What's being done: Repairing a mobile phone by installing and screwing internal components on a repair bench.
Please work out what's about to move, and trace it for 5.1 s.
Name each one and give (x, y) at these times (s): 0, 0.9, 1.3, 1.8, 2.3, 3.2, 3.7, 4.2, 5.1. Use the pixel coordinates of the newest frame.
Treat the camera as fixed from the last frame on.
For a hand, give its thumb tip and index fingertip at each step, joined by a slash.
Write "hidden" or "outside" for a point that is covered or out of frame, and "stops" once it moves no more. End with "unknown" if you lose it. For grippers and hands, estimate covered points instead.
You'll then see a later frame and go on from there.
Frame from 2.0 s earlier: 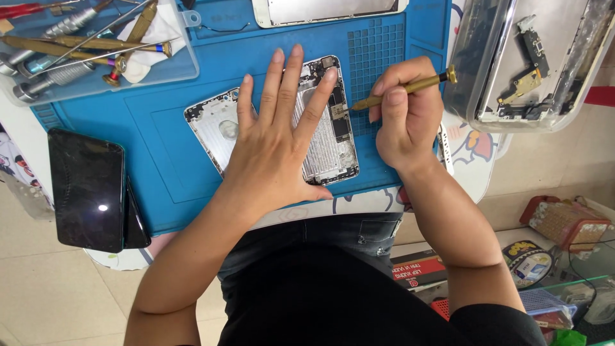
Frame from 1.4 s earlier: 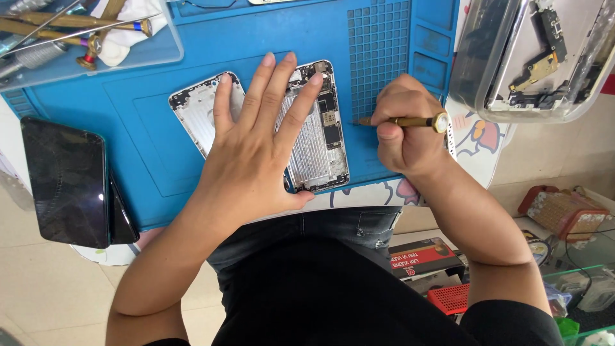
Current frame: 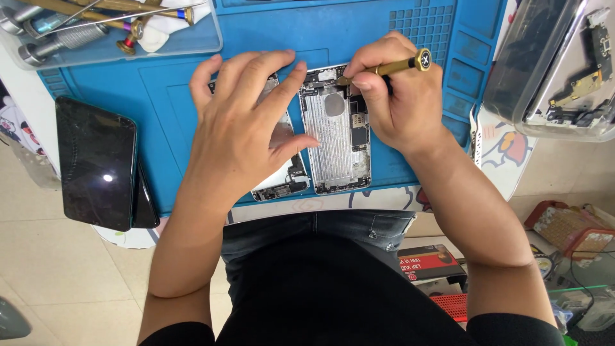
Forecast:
gold precision screwdriver: (382, 70) (380, 73) (383, 72) (379, 76) (362, 91) hidden hidden hidden hidden
empty silver phone housing: (270, 142) (270, 142) (270, 142) (270, 142) (270, 142) (270, 142) (270, 142) (270, 142) (248, 135)
left hand: (320, 150)/(302, 75) (319, 157)/(305, 76) (319, 158)/(305, 76) (320, 160)/(305, 76) (323, 155)/(308, 74) (317, 156)/(305, 76) (319, 156)/(307, 77) (321, 157)/(307, 75) (319, 218)/(327, 68)
right hand: (349, 72)/(356, 76) (346, 76)/(357, 77) (345, 82)/(354, 74) (340, 85)/(352, 75) (337, 93)/(347, 85) (324, 89)/(355, 77) (330, 132)/(343, 98) (347, 115)/(359, 111) (332, 104)/(357, 102)

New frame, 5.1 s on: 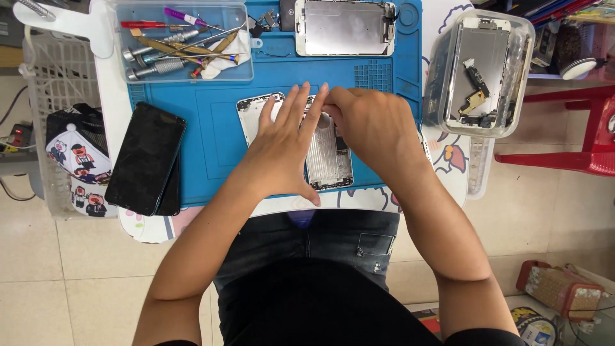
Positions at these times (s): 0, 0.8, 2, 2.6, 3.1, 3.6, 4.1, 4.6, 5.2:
gold precision screwdriver: hidden hidden hidden hidden hidden (369, 116) (364, 124) (386, 102) (387, 91)
phone housing with logic board: (328, 144) (334, 161) stops
left hand: (317, 208)/(322, 88) (321, 217)/(329, 106) (326, 159)/(313, 120) (327, 160)/(314, 121) (325, 159)/(313, 123) (325, 158)/(314, 122) (322, 146)/(317, 127) (325, 134)/(318, 130) (345, 94)/(342, 85)
right hand: (325, 108)/(340, 108) (334, 119)/(348, 118) (344, 126)/(346, 118) (345, 134)/(347, 124) (343, 131)/(344, 124) (357, 120)/(359, 114) (356, 126)/(358, 121) (383, 102)/(385, 97) (385, 91)/(393, 73)

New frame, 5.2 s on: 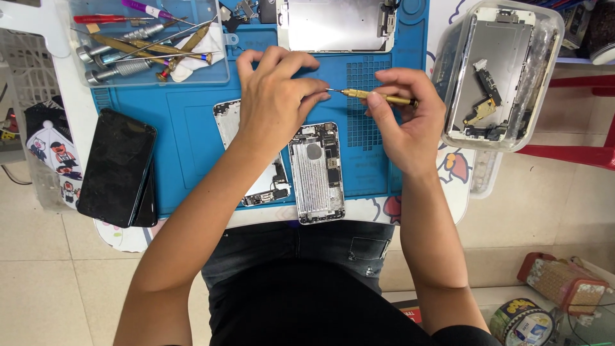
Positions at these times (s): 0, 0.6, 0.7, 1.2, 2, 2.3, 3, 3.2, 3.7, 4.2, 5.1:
gold precision screwdriver: (375, 97) (353, 110) (345, 130) (339, 122) (330, 130) (330, 130) (329, 132) (329, 132) (324, 140) hidden hidden
left hand: (328, 98)/(325, 88) (297, 149)/(290, 117) (301, 163)/(284, 124) (303, 161)/(287, 131) (304, 162)/(288, 131) (304, 163)/(288, 132) (304, 163)/(288, 132) (305, 163)/(289, 133) (304, 163)/(289, 132) stops
right hand: (373, 96)/(383, 76) (345, 114)/(350, 101) (339, 134)/(338, 122) (336, 116)/(331, 121) (318, 129)/(324, 125) (319, 130)/(323, 125) (317, 134)/(324, 127) (316, 133)/(324, 126) (309, 142)/(315, 139) (299, 141)/(309, 139) (290, 135)/(277, 119)

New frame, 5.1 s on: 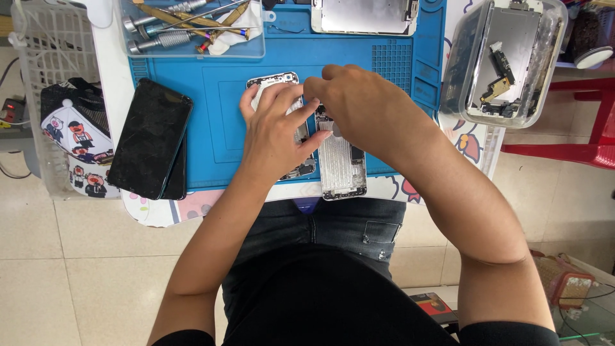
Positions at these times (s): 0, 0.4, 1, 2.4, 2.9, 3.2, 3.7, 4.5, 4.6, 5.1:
gold precision screwdriver: hidden hidden hidden (347, 103) (364, 102) (379, 84) (367, 96) (361, 109) stops
left hand: (328, 138)/(316, 108) (328, 138)/(316, 108) (328, 138)/(316, 109) (328, 136)/(316, 105) (328, 136)/(316, 106) (330, 135)/(324, 121) (344, 160)/(336, 118) stops
right hand: (329, 105)/(318, 89) (329, 118)/(318, 83) (327, 114)/(319, 85) (336, 107)/(342, 101) (352, 101)/(356, 97) (369, 85)/(370, 82) (360, 93)/(360, 93) (342, 110)/(351, 108) stops

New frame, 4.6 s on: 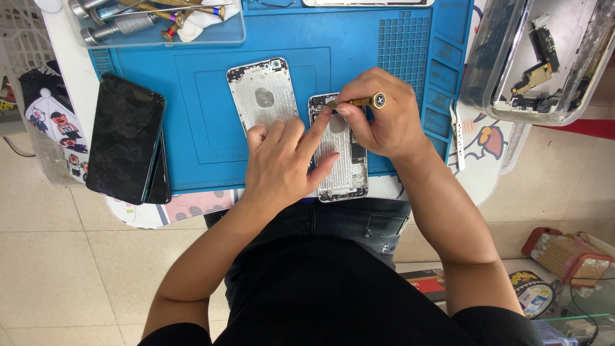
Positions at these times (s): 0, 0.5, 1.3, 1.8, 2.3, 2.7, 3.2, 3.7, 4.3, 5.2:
gold precision screwdriver: (357, 102) (358, 100) (344, 115) hidden hidden hidden hidden hidden (374, 109) (395, 93)
left hand: (336, 156)/(325, 108) (335, 155)/(324, 109) (332, 158)/(319, 115) (333, 158)/(320, 114) (332, 160)/(320, 117) (331, 159)/(320, 115) (332, 158)/(322, 113) (333, 158)/(321, 115) (328, 156)/(326, 132) (335, 102)/(323, 106)
right hand: (334, 104)/(345, 101) (334, 103)/(345, 98) (328, 125)/(329, 113) (317, 105)/(333, 92) (339, 109)/(338, 95) (335, 107)/(340, 90) (340, 111)/(324, 97) (332, 124)/(325, 113) (356, 112)/(354, 98) (376, 98)/(380, 83)

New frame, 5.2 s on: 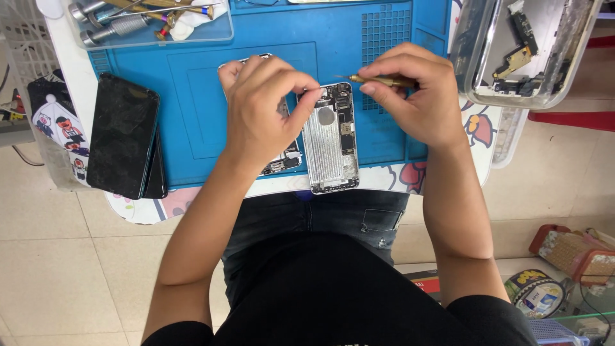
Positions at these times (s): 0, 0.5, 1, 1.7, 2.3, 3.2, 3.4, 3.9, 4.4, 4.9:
gold precision screwdriver: (381, 81) (387, 65) (390, 56) (334, 106) (328, 102) (357, 49) (361, 45) (358, 45) (358, 43) (367, 33)
left hand: (322, 90)/(311, 95) (328, 54)/(329, 46) (326, 47)/(331, 40) (307, 52)/(316, 30) (300, 43)/(314, 24) (304, 47)/(315, 33) (294, 43)/(311, 24) (303, 51)/(313, 26) stops
right hand: (363, 87)/(366, 72) (370, 70)/(374, 55) (379, 56)/(379, 46) (326, 111)/(320, 94) (321, 110)/(327, 95) (344, 61)/(351, 53) (346, 65)/(355, 53) (343, 61)/(354, 51) (343, 58)/(352, 51) (352, 42)/(355, 37)

